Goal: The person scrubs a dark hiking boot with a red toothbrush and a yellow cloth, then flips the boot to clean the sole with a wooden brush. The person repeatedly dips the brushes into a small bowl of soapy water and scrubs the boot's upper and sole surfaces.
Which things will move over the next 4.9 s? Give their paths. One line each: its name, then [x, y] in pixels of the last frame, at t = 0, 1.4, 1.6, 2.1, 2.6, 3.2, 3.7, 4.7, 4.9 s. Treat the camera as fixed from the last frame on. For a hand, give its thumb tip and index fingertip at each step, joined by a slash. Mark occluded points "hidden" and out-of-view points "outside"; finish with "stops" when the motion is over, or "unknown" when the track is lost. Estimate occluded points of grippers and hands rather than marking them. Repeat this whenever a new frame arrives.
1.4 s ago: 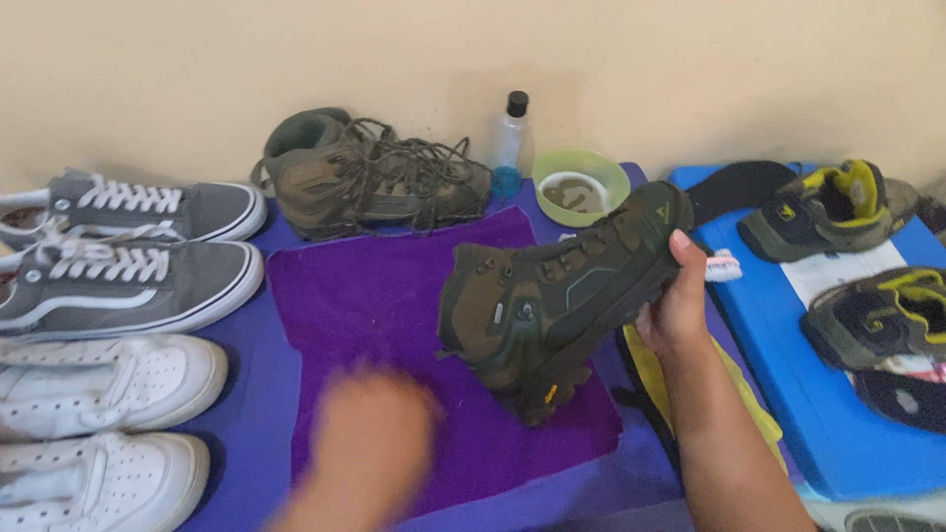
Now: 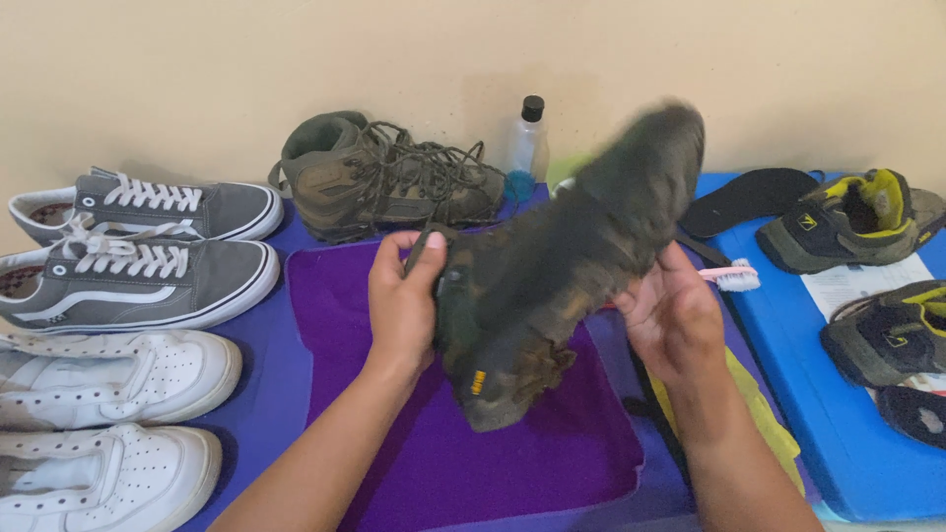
dark olive hiking boot without laces: [562, 269] [443, 239] [455, 248] [494, 275] [463, 319] [455, 336] [456, 339] [460, 319] [457, 319]
wooden scrub brush: hidden [634, 278] [636, 276] [646, 269] [647, 163] [583, 197] [580, 200] [588, 195] [588, 195]
left hand: [430, 238]/[427, 242] [423, 291]/[412, 218] [436, 308]/[430, 226] [470, 315]/[464, 229] [457, 290]/[459, 279] [457, 304]/[454, 288] [484, 295]/[464, 280] [498, 285]/[503, 258] [495, 282]/[502, 227]
right hand: [687, 298]/[639, 220] [629, 304]/[650, 271] [642, 299]/[664, 269] [644, 281]/[669, 249] [638, 170]/[645, 133] [582, 210]/[580, 178] [597, 211]/[583, 184] [547, 331]/[525, 223] [524, 318]/[497, 223]

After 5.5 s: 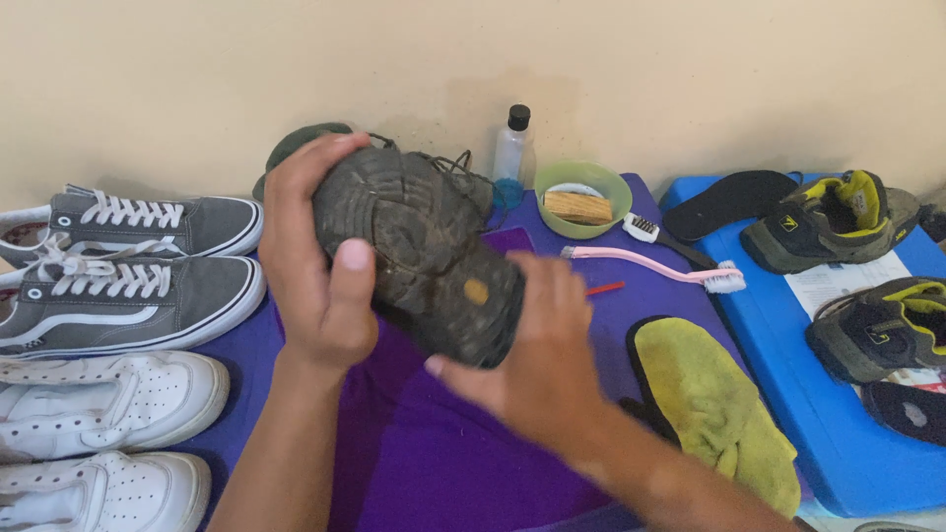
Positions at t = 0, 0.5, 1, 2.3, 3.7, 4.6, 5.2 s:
dark olive hiking boot without laces: [421, 259] [410, 298] [444, 346] stops
wooden scrub brush: [578, 207] [578, 207] [578, 207] [566, 202] [469, 380] [483, 345] [479, 379]
left hand: [351, 244]/[354, 151] [337, 165]/[381, 130] [408, 215]/[453, 187] [384, 267]/[392, 201] [412, 268]/[413, 214] [414, 264]/[420, 214] [409, 262]/[413, 212]
right hand: [430, 363]/[505, 263] [522, 373]/[507, 352] [514, 291]/[498, 252] [580, 217]/[571, 196] [472, 469]/[440, 389] [461, 414]/[441, 319] [470, 448]/[450, 377]

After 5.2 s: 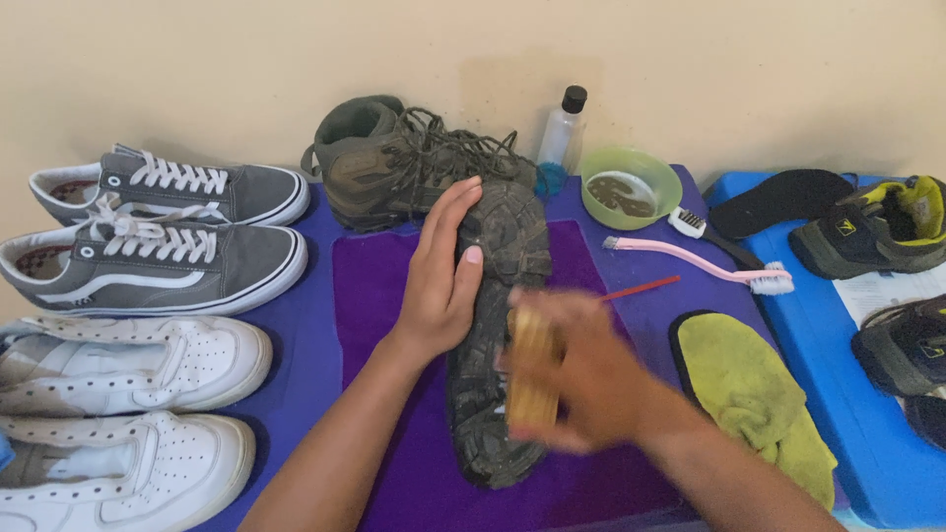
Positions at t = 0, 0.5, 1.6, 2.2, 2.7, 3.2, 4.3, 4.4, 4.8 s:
wooden scrub brush: [532, 369] [550, 345] [519, 390] [518, 386] [520, 376] [535, 395] [526, 350] [509, 394] [515, 351]
left hand: [473, 245]/[479, 194] [477, 248]/[485, 196] [476, 247]/[486, 197] [479, 247]/[490, 198] [479, 247]/[488, 198] [482, 249]/[491, 199] [499, 251]/[502, 196] stops
right hand: [512, 436]/[498, 364] [515, 409]/[514, 326] [498, 457]/[492, 350] [500, 456]/[498, 356] [499, 443]/[501, 341] [517, 466]/[510, 373] [489, 417]/[508, 312] [478, 468]/[483, 371] [481, 419]/[508, 327]

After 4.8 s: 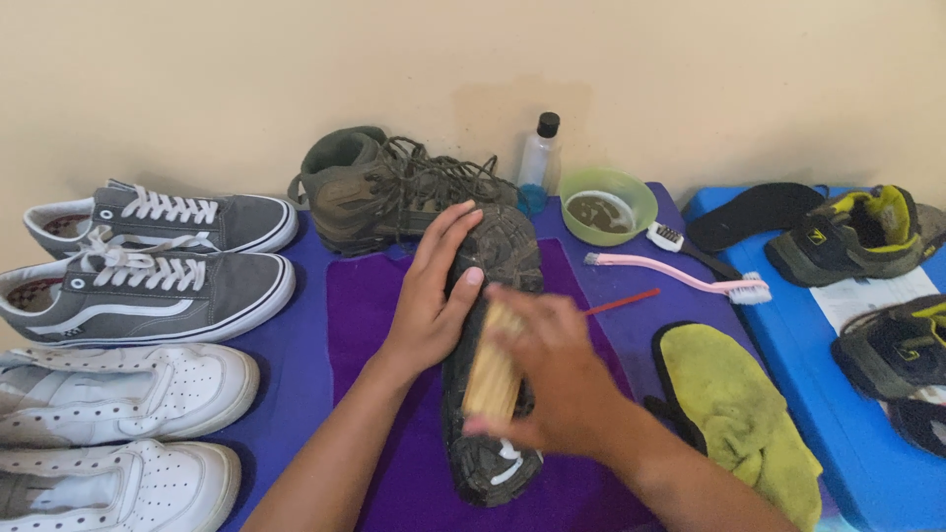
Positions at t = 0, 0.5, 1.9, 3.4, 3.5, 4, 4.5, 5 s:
wooden scrub brush: [495, 364] [500, 372] [523, 426] [523, 451] [535, 426] [539, 407] [550, 352] [552, 228]
right hand: [465, 433]/[488, 340] [474, 446]/[488, 351] [505, 503]/[492, 419] [511, 522]/[476, 434] [530, 470]/[486, 400] [521, 471]/[503, 374] [519, 419]/[519, 307] [528, 286]/[544, 150]

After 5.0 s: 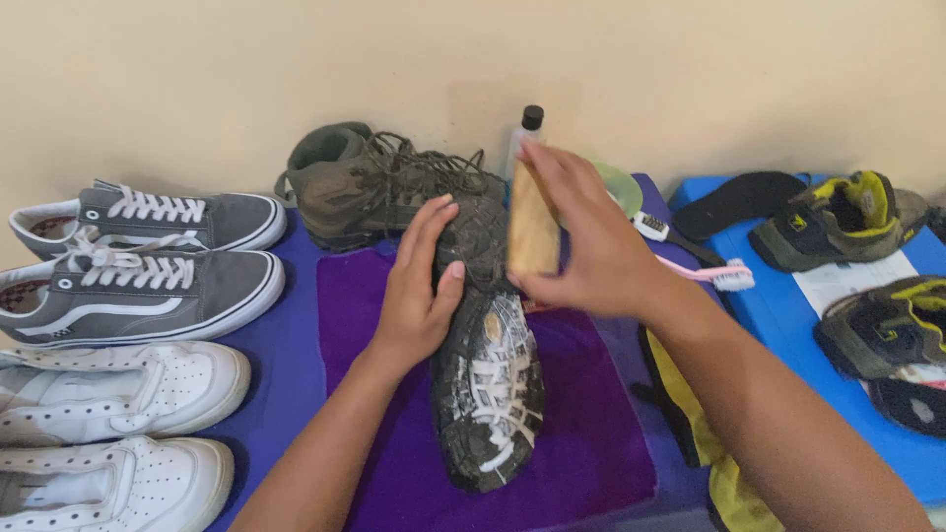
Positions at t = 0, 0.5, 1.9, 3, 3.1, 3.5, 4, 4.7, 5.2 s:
dark olive hiking boot without laces: [483, 340] [485, 339] [484, 341] [481, 244] [479, 244] stops
wooden scrub brush: [532, 217] [520, 232] [557, 317] [540, 245] [539, 246] [584, 202] [589, 197] [584, 208] [598, 191]
left hand: [458, 260]/[456, 212] [459, 260]/[461, 206] [458, 262]/[422, 212] [412, 246]/[403, 238] [424, 241]/[456, 244] [444, 259]/[473, 261] stops
right hand: [511, 276]/[522, 140] [506, 304]/[523, 164] [563, 343]/[578, 254] [533, 283]/[567, 188] [534, 282]/[564, 186] [585, 217]/[609, 143] [573, 208]/[582, 181] [607, 206]/[597, 196] [615, 198]/[593, 171]

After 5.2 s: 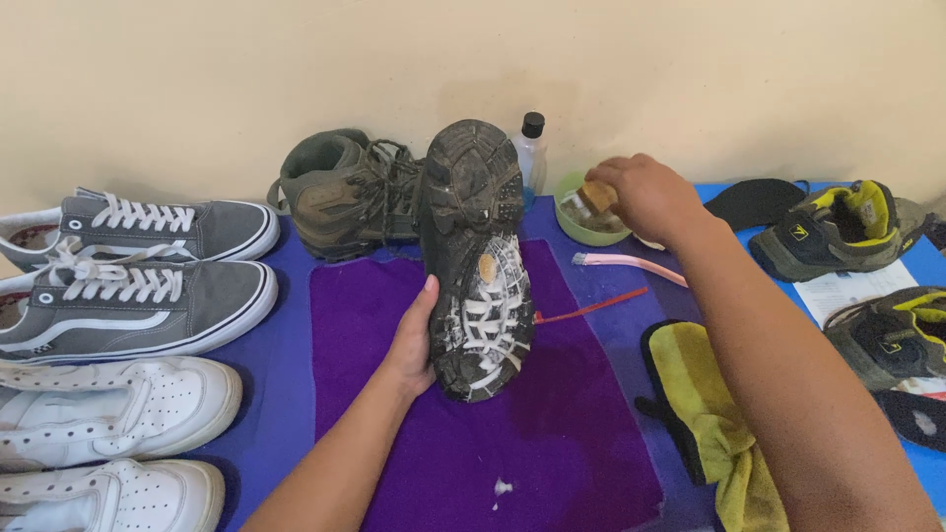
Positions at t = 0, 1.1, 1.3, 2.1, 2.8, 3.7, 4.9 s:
dark olive hiking boot without laces: [475, 262] [472, 258] [475, 257] [486, 250] [486, 256] [483, 255] [493, 256]
wooden scrub brush: [596, 199] [500, 341] [483, 364] [490, 354] [515, 317] [505, 325] [515, 340]
left hand: [436, 271]/[471, 275] [446, 277]/[467, 269] [446, 278]/[465, 269] [464, 285]/[468, 267] [471, 292]/[460, 263] [466, 289]/[463, 266] [464, 286]/[467, 263]
right hand: [613, 207]/[591, 179] [505, 388]/[469, 359] [480, 401]/[451, 374] [492, 403]/[491, 299] [504, 368]/[536, 268] [503, 379]/[515, 276] [513, 387]/[524, 289]

